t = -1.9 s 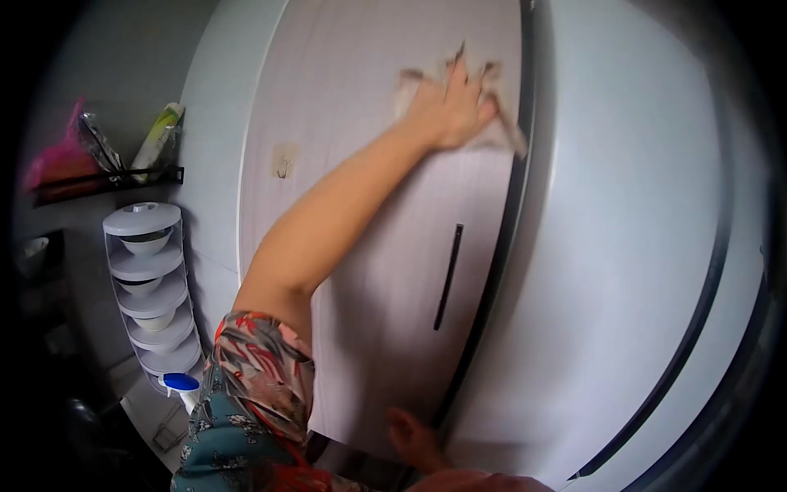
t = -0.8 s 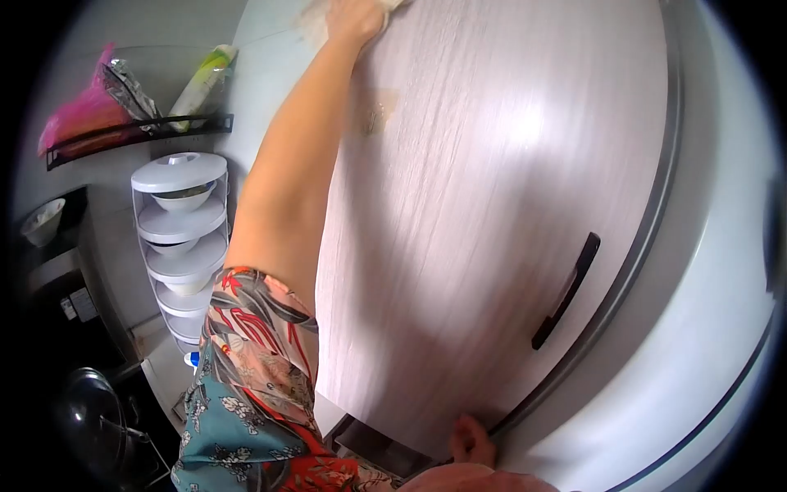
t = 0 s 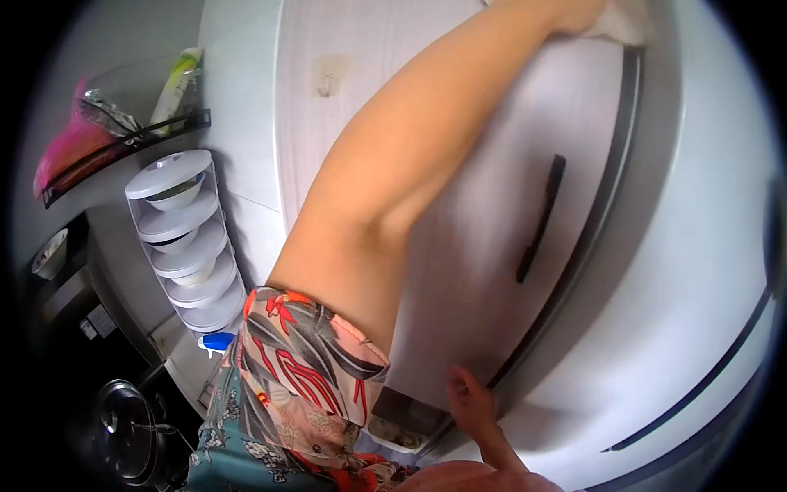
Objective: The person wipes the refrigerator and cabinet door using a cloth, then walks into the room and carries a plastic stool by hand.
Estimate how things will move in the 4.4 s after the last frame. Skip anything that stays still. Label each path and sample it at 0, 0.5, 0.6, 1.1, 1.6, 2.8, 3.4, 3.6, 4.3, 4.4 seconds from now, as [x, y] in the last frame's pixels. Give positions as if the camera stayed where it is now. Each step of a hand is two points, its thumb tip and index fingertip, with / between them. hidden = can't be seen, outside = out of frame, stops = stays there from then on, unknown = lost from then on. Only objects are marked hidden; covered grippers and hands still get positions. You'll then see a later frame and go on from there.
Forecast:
beige cleaning cloth: [615, 22] [580, 48] [573, 54] [529, 89] [599, 24] [607, 136] [590, 129] [575, 186] [519, 139] [513, 126]

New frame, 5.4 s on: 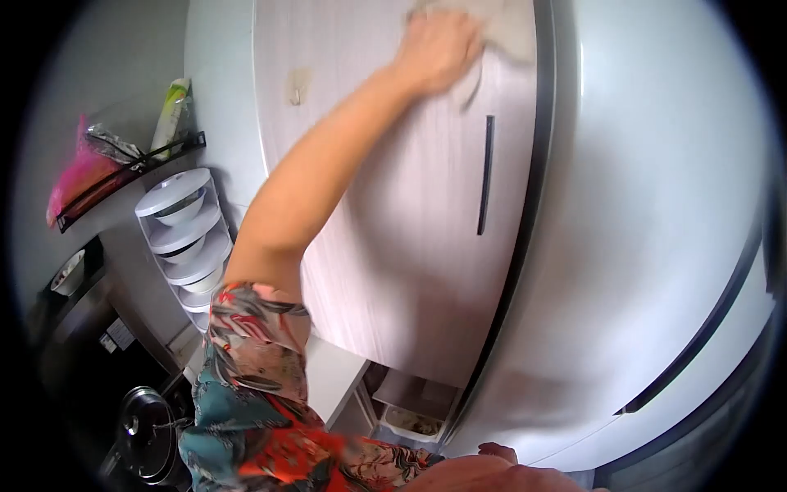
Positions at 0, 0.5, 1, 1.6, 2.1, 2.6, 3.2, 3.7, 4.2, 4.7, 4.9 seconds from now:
beige cleaning cloth: [486, 37] [465, 101] [480, 53] [509, 121] [515, 129] [506, 143] [478, 251] [482, 233] [457, 289] [434, 333] [426, 352]
left hand: [478, 40]/[475, 24] [470, 139]/[464, 127] [485, 5]/outside [503, 141]/[513, 120] [508, 142]/[498, 129] [496, 180]/[488, 169] [473, 298]/[478, 277] [499, 155]/[499, 142] unknown
right hand: [482, 452]/[479, 448] [490, 454]/[487, 450] [488, 450]/[486, 446] [482, 463]/[481, 459] [487, 473]/[486, 469] [491, 484]/[488, 480] stops

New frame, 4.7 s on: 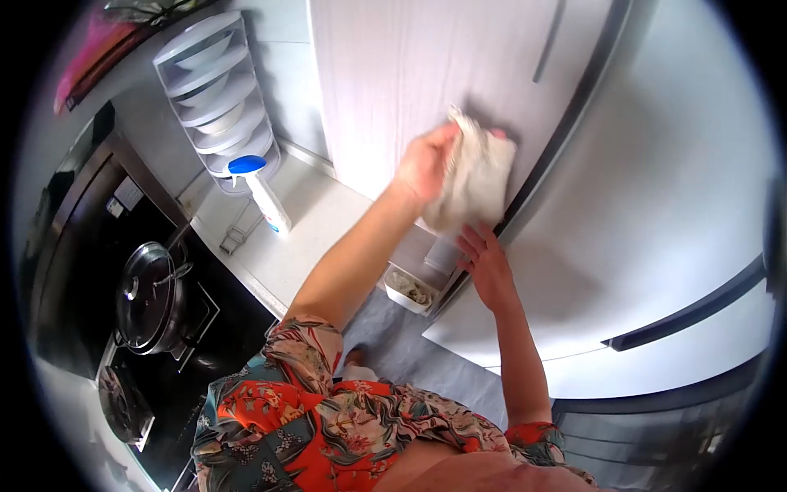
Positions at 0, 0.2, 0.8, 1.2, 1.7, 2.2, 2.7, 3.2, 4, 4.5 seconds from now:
beige cleaning cloth: [473, 175] [459, 195] outside outside outside outside outside [413, 3] [469, 58] outside
left hand: [454, 121]/[486, 128] [429, 138]/[450, 140] [378, 205]/[389, 208] [377, 207]/[388, 209] [372, 213]/[382, 214] [376, 214]/[386, 216] [387, 222]/[396, 224] [378, 230]/[386, 231] [401, 213]/[407, 211] [380, 71]/[363, 45]
right hand: [480, 253]/[476, 229] [483, 209]/[477, 191] outside outside outside outside outside outside [482, 23]/[466, 14] outside

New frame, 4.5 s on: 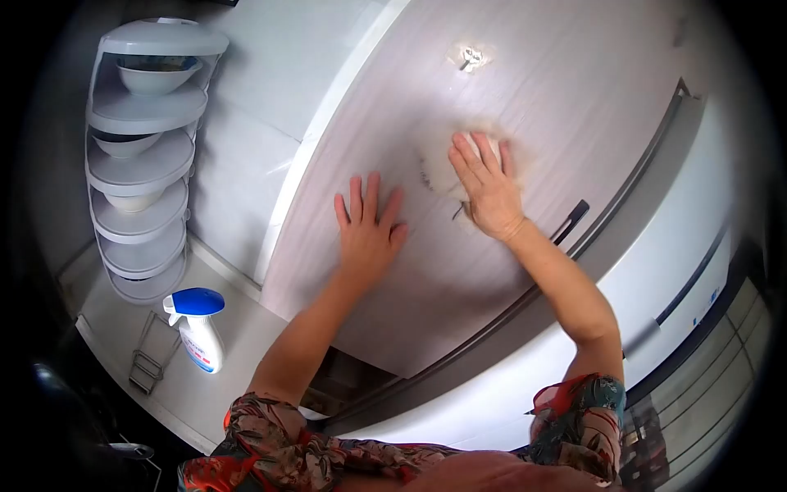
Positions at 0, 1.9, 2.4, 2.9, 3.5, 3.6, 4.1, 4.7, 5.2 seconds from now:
beige cleaning cloth: [465, 166] hidden [441, 117] [426, 155] [435, 139] [436, 132] [449, 171] [470, 167] [459, 214]

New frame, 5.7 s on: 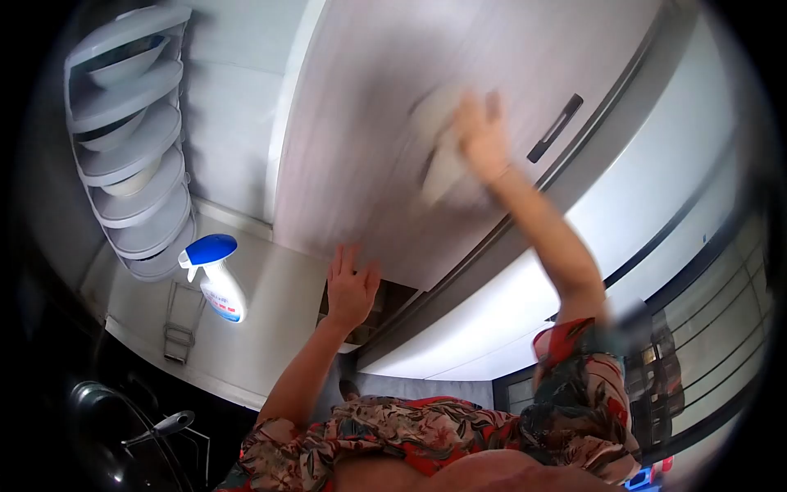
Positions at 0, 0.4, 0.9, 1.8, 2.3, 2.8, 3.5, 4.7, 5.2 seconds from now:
beige cleaning cloth: [443, 135] [503, 123] [529, 56] [389, 148] [352, 214] [385, 304] [398, 95] [286, 81] [239, 82]
left hand: [377, 274]/[374, 264] [379, 275]/[375, 263] [393, 276]/[388, 269] [372, 296]/[368, 287] [344, 323]/[338, 314] [363, 299]/[388, 296] [408, 98]/[398, 88] [286, 90]/[280, 72] [253, 80]/[256, 81]
right hand: [469, 129]/[455, 108] [524, 116]/[521, 91] [539, 41]/[547, 21] [405, 136]/[390, 114] [351, 224]/[336, 206] [401, 283]/[386, 284] [422, 238]/[413, 235] [414, 241]/[408, 240] [411, 242]/[405, 242]

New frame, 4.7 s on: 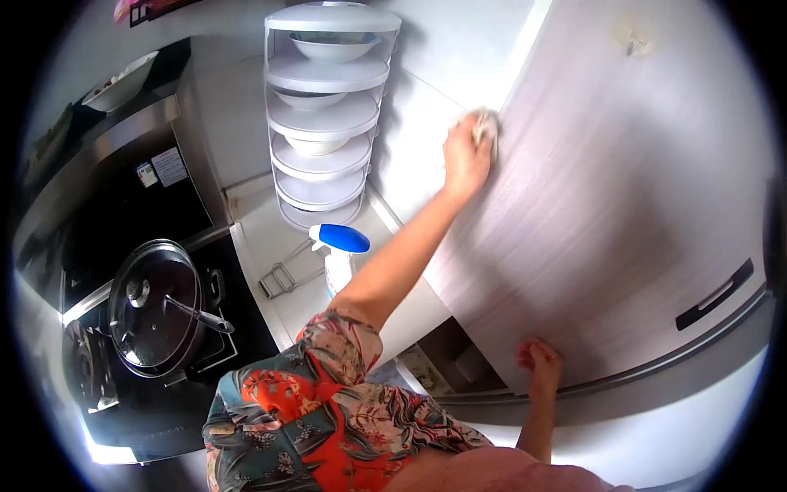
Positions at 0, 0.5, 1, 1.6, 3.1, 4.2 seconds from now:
beige cleaning cloth: [484, 128] [442, 108] [429, 179] [417, 243] [411, 250] [461, 339]
left hand: [483, 137]/[482, 117] [456, 112]/[460, 115] outside [422, 248]/[421, 249] [427, 263]/[423, 256] [469, 341]/[472, 343]
right hand: [533, 346]/[528, 340] [529, 344]/[524, 341] [530, 351]/[524, 347] [524, 351]/[521, 345] [503, 363]/[500, 359] [477, 460]/[473, 456]

